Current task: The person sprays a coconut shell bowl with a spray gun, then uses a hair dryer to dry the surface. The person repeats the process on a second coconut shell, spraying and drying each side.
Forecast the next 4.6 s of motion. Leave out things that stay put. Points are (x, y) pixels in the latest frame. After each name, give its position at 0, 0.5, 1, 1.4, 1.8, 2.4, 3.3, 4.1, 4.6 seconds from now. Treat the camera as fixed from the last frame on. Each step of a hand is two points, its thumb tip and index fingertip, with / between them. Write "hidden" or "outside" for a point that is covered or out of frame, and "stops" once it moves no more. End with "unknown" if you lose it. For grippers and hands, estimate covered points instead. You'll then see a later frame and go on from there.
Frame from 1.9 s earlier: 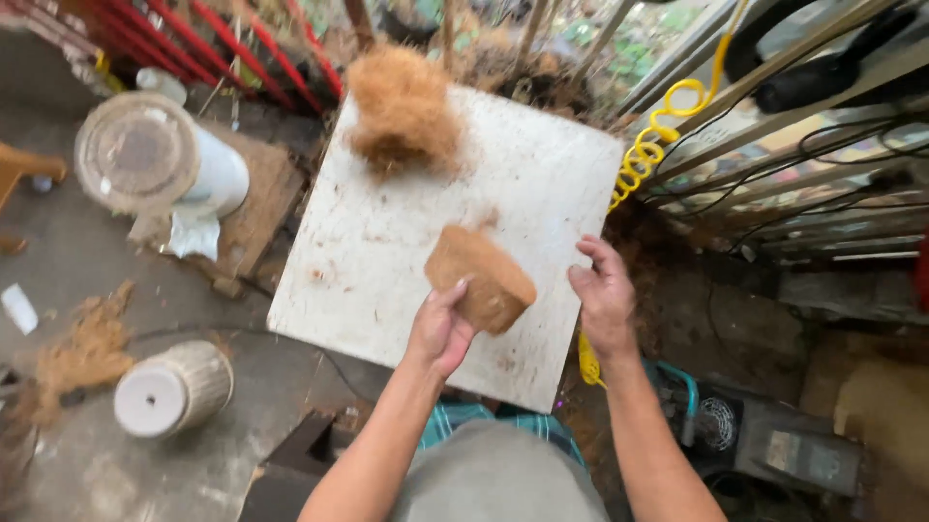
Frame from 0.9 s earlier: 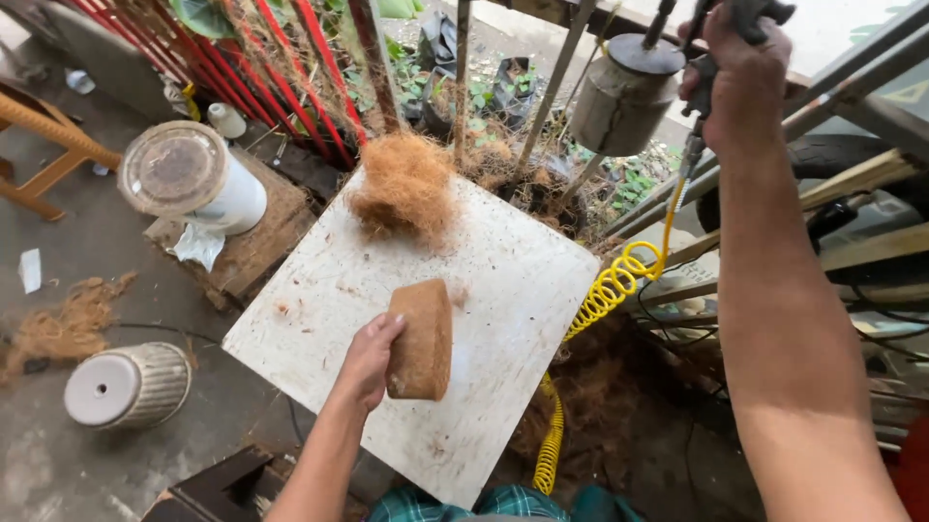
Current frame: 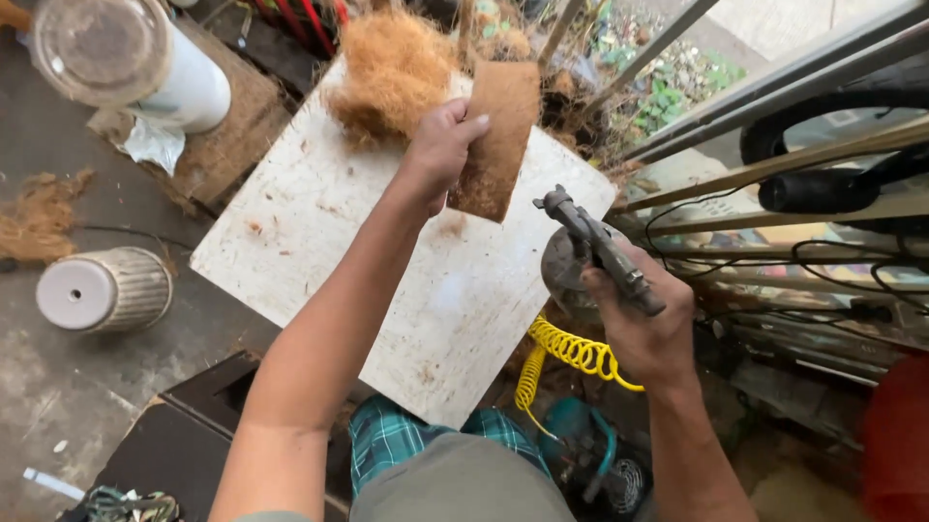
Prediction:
brown coconut fiber bowl: (495, 139) (497, 153) (490, 159) (489, 157) (432, 158) (307, 234) (273, 262) stops
metal spray gun with canister: (589, 254) (573, 270) (571, 274) (567, 276) (616, 286) (649, 311) (707, 429) (719, 426) (720, 434)
left hand: (485, 120)/(495, 106) (495, 143)/(485, 113) (490, 146)/(495, 149) (488, 144)/(480, 117) (439, 208)/(441, 210) (324, 277)/(325, 260) (683, 419)/(739, 384) (672, 407)/(677, 396) (635, 402)/(655, 415)
right hand: (589, 270)/(595, 251) (563, 290)/(570, 275) (564, 293)/(570, 276) (558, 296)/(564, 289) (640, 294)/(631, 272) (696, 326)/(682, 297) (818, 491)/(732, 426) (798, 496)/(682, 416) (796, 506)/(676, 427)

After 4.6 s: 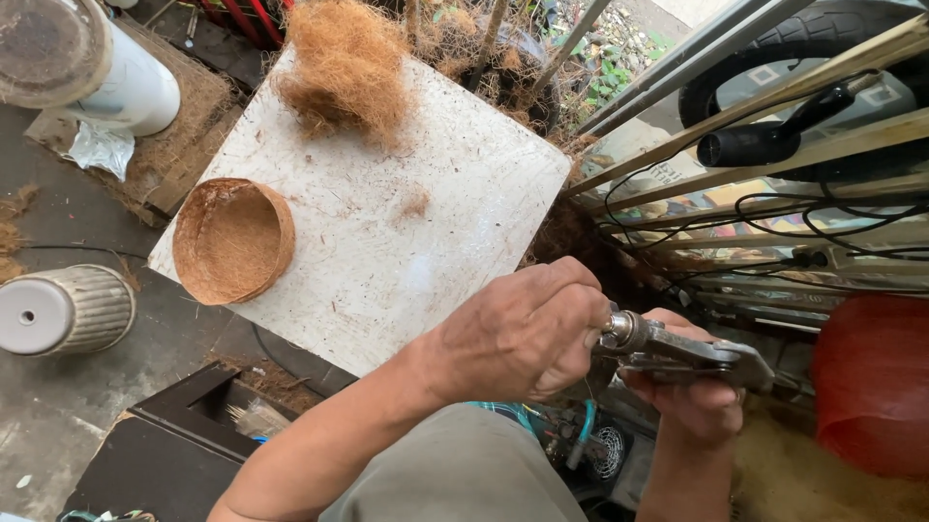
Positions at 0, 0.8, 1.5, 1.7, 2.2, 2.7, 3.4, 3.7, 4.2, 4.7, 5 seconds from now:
metal spray gun with canister: (663, 352) (660, 351) (647, 373) (648, 375) (673, 399) (691, 408) (679, 404) (670, 397) (657, 352) (624, 351) (636, 374)
left hand: (576, 316)/(592, 322) (610, 353)/(572, 281) (628, 381)/(588, 348) (632, 387)/(580, 345) (631, 405)/(643, 306) (675, 396)/(702, 356) (656, 394)/(689, 342) (631, 382)/(676, 335) (565, 359)/(566, 351) (558, 370)/(526, 324) (566, 399)/(520, 333)
right hand: (724, 396)/(625, 354) (714, 393)/(645, 314) (732, 427)/(647, 351) (730, 430)/(637, 354) (758, 440)/(662, 409) (735, 412)/(650, 407) (755, 444)/(668, 427) (752, 430)/(682, 382) (735, 409)/(655, 360) (681, 416)/(609, 363) (697, 444)/(644, 361)

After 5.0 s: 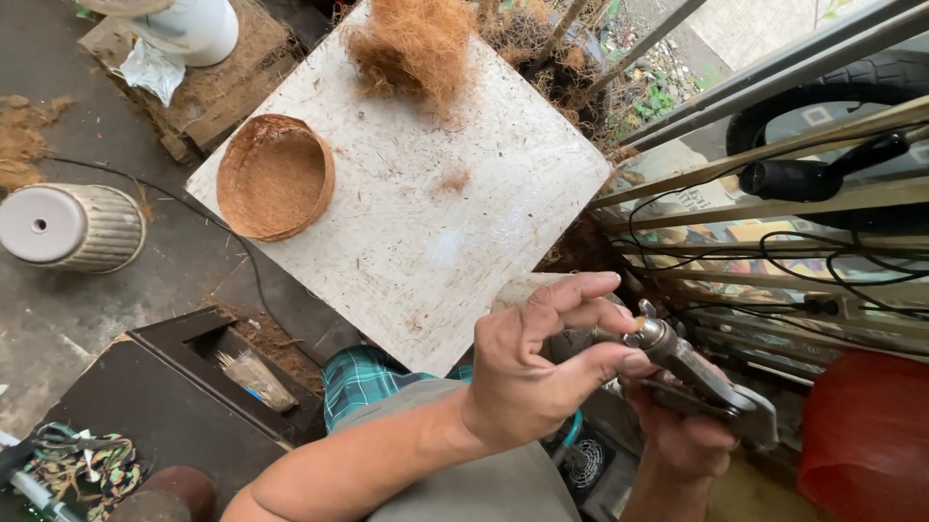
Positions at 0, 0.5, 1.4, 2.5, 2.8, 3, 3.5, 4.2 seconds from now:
brown coconut fiber bowl: (276, 177) (276, 177) (266, 173) (422, 110) (499, 91) (525, 93) (527, 94) (494, 84)
metal spray gun with canister: (668, 362) (669, 383) (588, 326) (522, 263) (574, 238) (593, 236) (601, 224) (577, 232)
left hand: (636, 349)/(605, 277) (680, 401)/(665, 323) (335, 218)/(306, 180) (430, 116)/(444, 84) (499, 88)/(479, 101) (525, 86)/(513, 108) (528, 83)/(534, 102) (499, 79)/(445, 81)
right hand: (721, 435)/(677, 352) (772, 453)/(707, 387) (606, 352)/(602, 327) (510, 284)/(524, 260) (562, 259)/(575, 233) (581, 256)/(595, 228) (591, 240)/(602, 221) (577, 246)/(578, 234)

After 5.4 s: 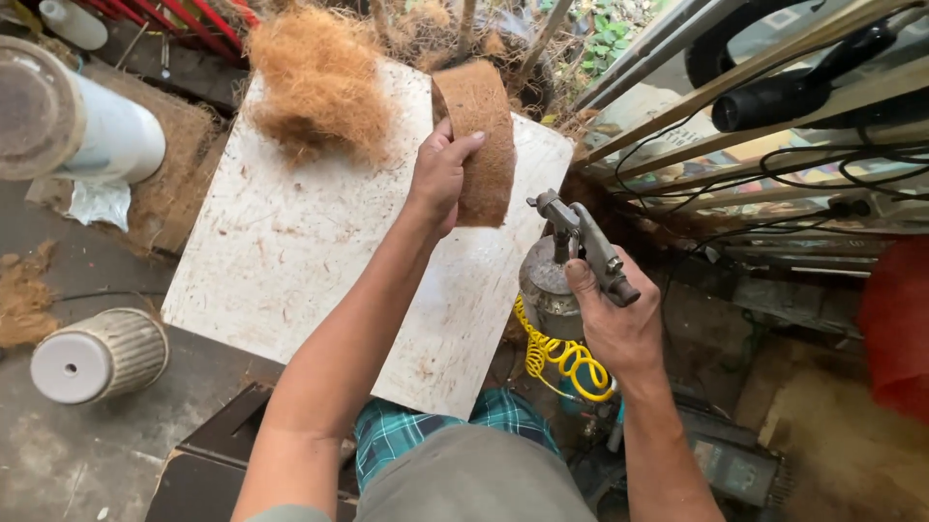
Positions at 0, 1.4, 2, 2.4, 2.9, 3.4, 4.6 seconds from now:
brown coconut fiber bowl: (476, 144) (468, 125) (474, 133) (455, 121) (461, 134) (464, 160) (457, 147)
metal spray gun with canister: (570, 261) (565, 204) (568, 195) (563, 213) (554, 221) (555, 229) (551, 244)
left hand: (483, 134)/(481, 112) (480, 117)/(477, 105) (471, 115)/(474, 101) (466, 106)/(460, 103) (468, 132)/(461, 117) (458, 121)/(457, 119) (475, 149)/(457, 136)
right hand: (571, 258)/(571, 261) (565, 191)/(565, 207) (567, 184)/(566, 202) (564, 204)/(564, 210) (552, 212)/(554, 227) (553, 214)/(558, 242) (544, 238)/(554, 258)

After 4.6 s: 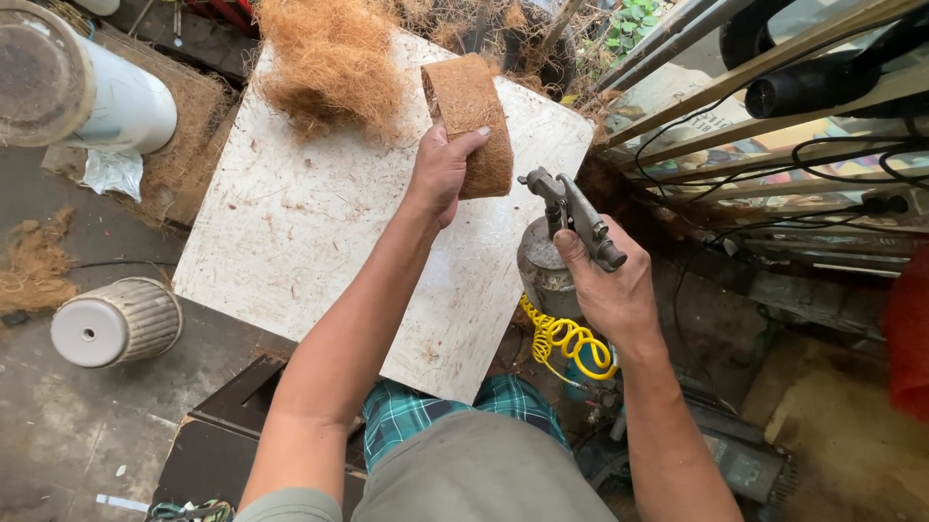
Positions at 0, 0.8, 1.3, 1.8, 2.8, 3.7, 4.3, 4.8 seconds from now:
brown coconut fiber bowl: (469, 126) (468, 127) (468, 131) (335, 232) (309, 260) stops
metal spray gun with canister: (563, 233) (566, 238) (570, 242) (553, 273) (483, 306) (554, 348) (521, 319) (503, 327)
left hand: (488, 129)/(470, 115) (483, 140)/(472, 119) (470, 160)/(465, 130) (294, 283)/(298, 248) (228, 298)/(230, 291) (303, 59)/(316, 58) (277, 75)/(299, 50) (285, 75)/(291, 38)
right hand: (557, 227)/(566, 248) (562, 234)/(564, 247) (570, 235)/(568, 250) (562, 267)/(558, 257) (489, 298)/(491, 289) (565, 341)/(571, 330) (529, 327)/(532, 310) (508, 333)/(509, 318)

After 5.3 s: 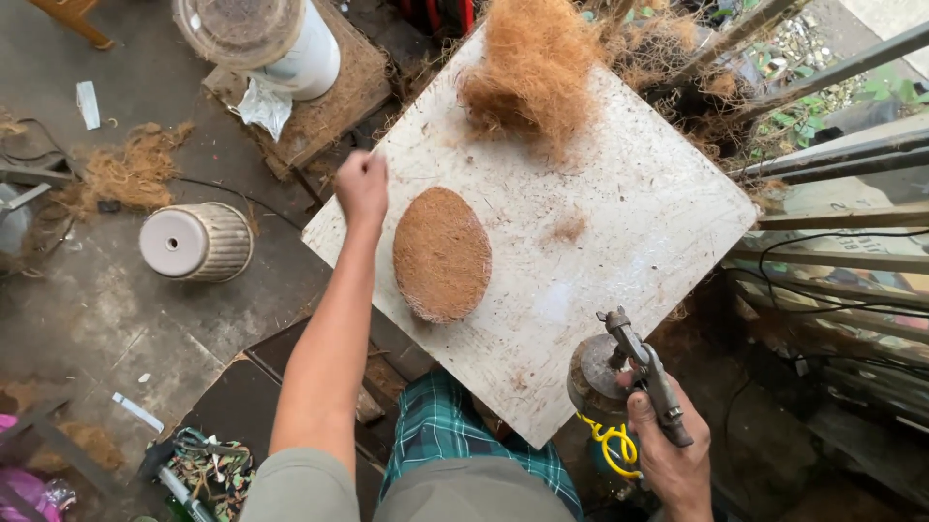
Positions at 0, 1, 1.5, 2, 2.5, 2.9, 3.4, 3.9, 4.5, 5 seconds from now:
brown coconut fiber bowl: (441, 254) (441, 254) (441, 254) (441, 254) (441, 254) (441, 254) (458, 253) (494, 252) (599, 202) (691, 211)
metal spray gun with canister: (624, 374) (571, 367) (566, 371) (577, 373) (579, 374) (566, 369) (552, 369) (579, 391) (690, 389) (797, 391)
left hand: (381, 152)/(386, 170) (388, 277)/(383, 268) (443, 254)/(438, 250) (397, 237)/(403, 246) (321, 246)/(310, 220) (358, 232)/(348, 222) (394, 241)/(407, 248) (469, 239)/(470, 229) (590, 201)/(598, 180) (696, 198)/(705, 177)
right hand: (634, 390)/(623, 378) (576, 374)/(572, 365) (573, 377)/(572, 359) (584, 381)/(583, 359) (587, 379)/(586, 358) (574, 377)/(571, 359) (557, 371)/(555, 358) (586, 401)/(582, 385) (704, 397)/(694, 377) (811, 397)/(791, 381)

